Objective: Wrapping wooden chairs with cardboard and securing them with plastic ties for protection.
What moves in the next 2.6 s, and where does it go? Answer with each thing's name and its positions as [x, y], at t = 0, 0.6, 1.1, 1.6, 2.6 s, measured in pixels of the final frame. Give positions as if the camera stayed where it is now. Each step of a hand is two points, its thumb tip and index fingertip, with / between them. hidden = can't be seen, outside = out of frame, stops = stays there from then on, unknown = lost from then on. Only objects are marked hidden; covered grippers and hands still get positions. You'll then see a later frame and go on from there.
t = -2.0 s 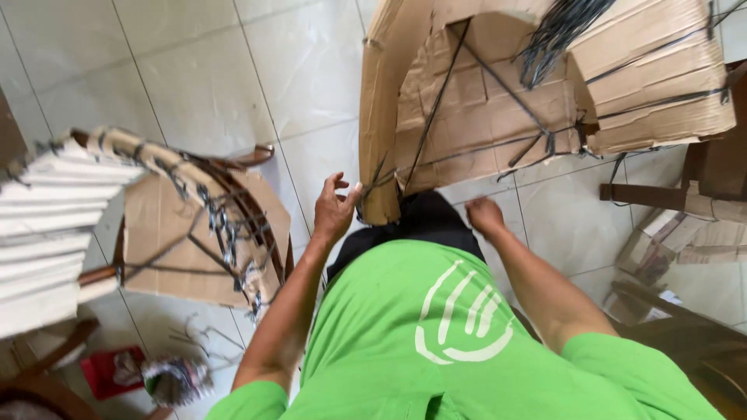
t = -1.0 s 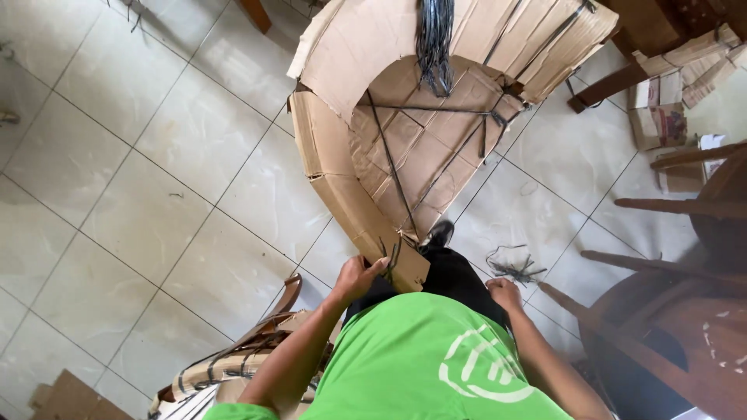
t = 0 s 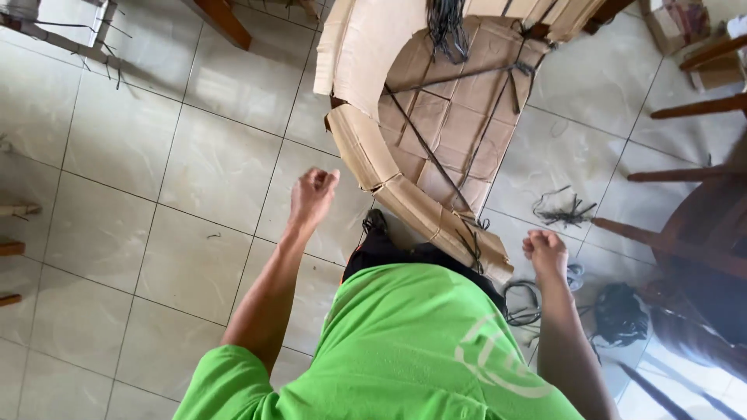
curved folded cardboard sheet: [364, 49] [364, 49] [374, 34] [369, 40] [360, 46]
left hand: [338, 178]/[332, 185] [329, 63]/[294, 42] [355, 54]/[338, 25] [348, 64]/[339, 42] [341, 61]/[334, 42]
right hand: [531, 235]/[528, 235] [496, 229]/[495, 230] [434, 209]/[441, 208] [435, 207]/[438, 206] [438, 55]/[438, 62]

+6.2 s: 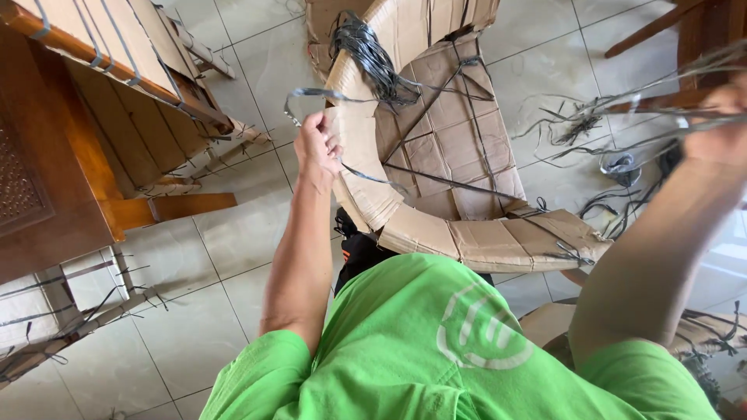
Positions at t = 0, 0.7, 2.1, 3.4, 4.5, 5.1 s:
curved folded cardboard sheet: [358, 149] [358, 149] [358, 149] [427, 137] [340, 145] [332, 130]
black plastic tie: [321, 93] [399, 165] [440, 181] [373, 187] [337, 191] [353, 169]
left hand: [320, 113]/[322, 124] [337, 96]/[353, 102] [401, 186]/[397, 180] [362, 205]/[367, 208] [328, 189]/[333, 190] [343, 170]/[347, 173]
right hand: outside [430, 182]/[424, 185] [480, 183]/[475, 178] [390, 179]/[400, 179] [368, 136]/[383, 144] [354, 191]/[368, 167]

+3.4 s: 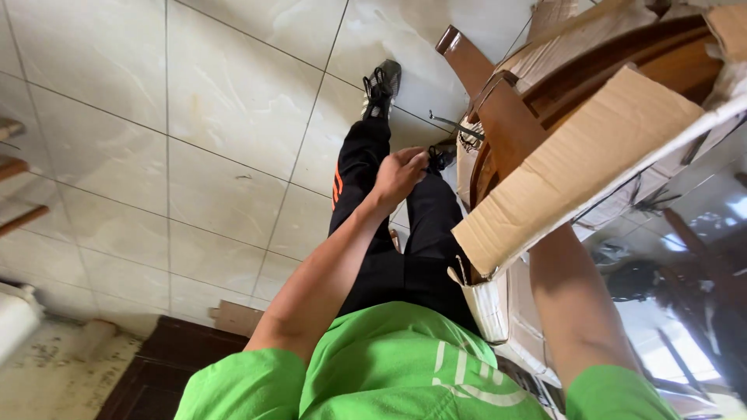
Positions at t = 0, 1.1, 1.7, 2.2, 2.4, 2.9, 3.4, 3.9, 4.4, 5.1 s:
curved folded cardboard sheet: [580, 169] [547, 180] [590, 188] [605, 239] [640, 289] [620, 248] [625, 254] [599, 216] [630, 248] [630, 248]
black plastic tie: [451, 125] [431, 149] [504, 201] [522, 233] [532, 261] [530, 240] [529, 253] [523, 271] [506, 263] [515, 271]
left hand: [426, 152]/[424, 150] [424, 134]/[428, 141] [504, 219]/[501, 220] [499, 212]/[523, 201] [512, 258]/[505, 244] [554, 261]/[514, 251] [549, 263]/[531, 256] [539, 285]/[513, 272] [521, 274]/[504, 269] [528, 282]/[495, 277]
right hand: [472, 128]/[481, 137] [577, 177]/[557, 172] [466, 212]/[509, 187] [552, 309]/[538, 271] [560, 331]/[544, 302] [519, 303]/[565, 282] [443, 281]/[506, 255] [440, 233]/[478, 218] [477, 289]/[506, 252] [520, 270]/[525, 275]

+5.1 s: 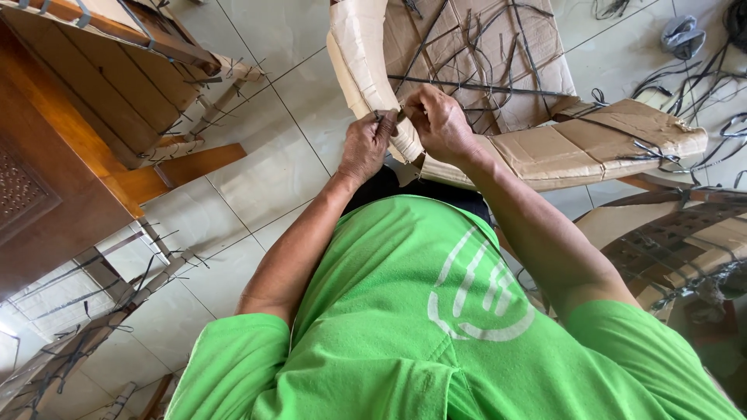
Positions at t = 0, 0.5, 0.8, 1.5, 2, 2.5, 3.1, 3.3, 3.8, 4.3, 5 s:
black plastic tie: [397, 115] [385, 122] [381, 119] [381, 120] [373, 124] [378, 127] [372, 125] [371, 120] [378, 127] [383, 129] [393, 134]
left hand: [396, 111]/[400, 130] [379, 116]/[387, 120] [380, 121]/[387, 121] [386, 127]/[383, 127] [378, 132]/[383, 130] [379, 132]/[383, 129] [381, 122]/[380, 130] [378, 117]/[376, 130] [377, 110]/[380, 117] [370, 114]/[372, 101] [385, 144]/[385, 144]
right hand: [403, 113]/[407, 111] [399, 105]/[402, 111] [392, 101]/[395, 110] [390, 115]/[387, 91] [389, 119]/[387, 103] [400, 118]/[399, 125] [382, 132]/[391, 131] [385, 125]/[395, 131] [383, 138]/[383, 138] [397, 132]/[396, 132] [396, 134]/[395, 135]

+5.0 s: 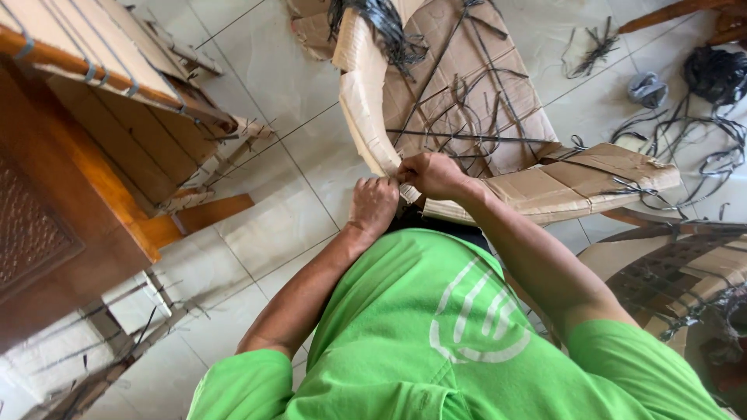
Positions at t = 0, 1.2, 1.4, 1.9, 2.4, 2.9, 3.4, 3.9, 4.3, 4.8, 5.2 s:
black plastic tie: [398, 178] [414, 174] [413, 176] [413, 172] [404, 170] [395, 170] [391, 168] [397, 171] [396, 176] [402, 176] [405, 179]
left hand: [391, 188]/[390, 188] [395, 194]/[394, 207] [393, 199]/[391, 210] [409, 180]/[408, 177] [411, 180]/[410, 177] [407, 177]/[407, 176] [398, 172]/[395, 175] [408, 182]/[391, 161] [403, 187]/[396, 162] [401, 185]/[403, 179] [410, 188]/[406, 182]
right hand: [401, 178]/[400, 179] [451, 157]/[451, 160] [451, 168]/[452, 171] [436, 163]/[436, 164] [409, 159]/[407, 158] [408, 174]/[402, 167] [407, 175]/[406, 168] [407, 175]/[403, 169] [408, 179]/[408, 179] [409, 182]/[406, 183] [413, 184]/[408, 184]

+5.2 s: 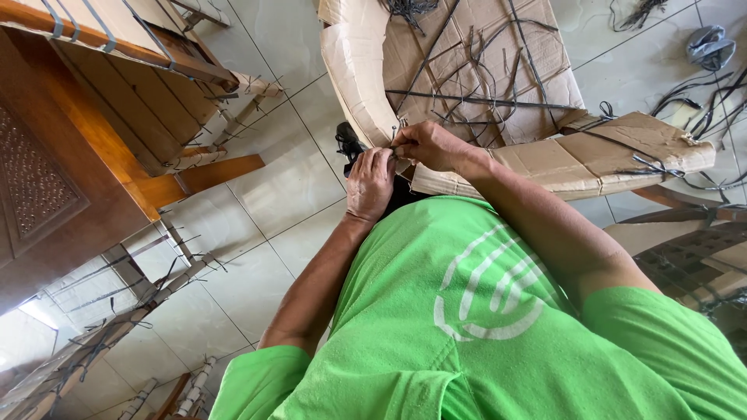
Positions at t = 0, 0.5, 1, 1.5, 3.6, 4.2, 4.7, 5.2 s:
curved folded cardboard sheet: [354, 76] [354, 76] [354, 76] [354, 76] [355, 47] [351, 41] [345, 42] [345, 42]
black plastic tie: hidden hidden hidden hidden [483, 99] [628, 36] [539, 174] [462, 180]
left hand: [395, 157]/[390, 151] [394, 154]/[388, 154] [391, 155]/[388, 158] [387, 160]/[383, 162] [348, 79]/[317, 71] [352, 78]/[322, 69] [448, 106]/[469, 123] [503, 122]/[492, 149]
right hand: [399, 152]/[394, 152] [399, 151]/[395, 150] [399, 146]/[393, 144] [401, 137]/[396, 126] [497, 91]/[498, 81] [678, 92]/[717, 21] [559, 262]/[607, 191] [447, 246]/[459, 222]

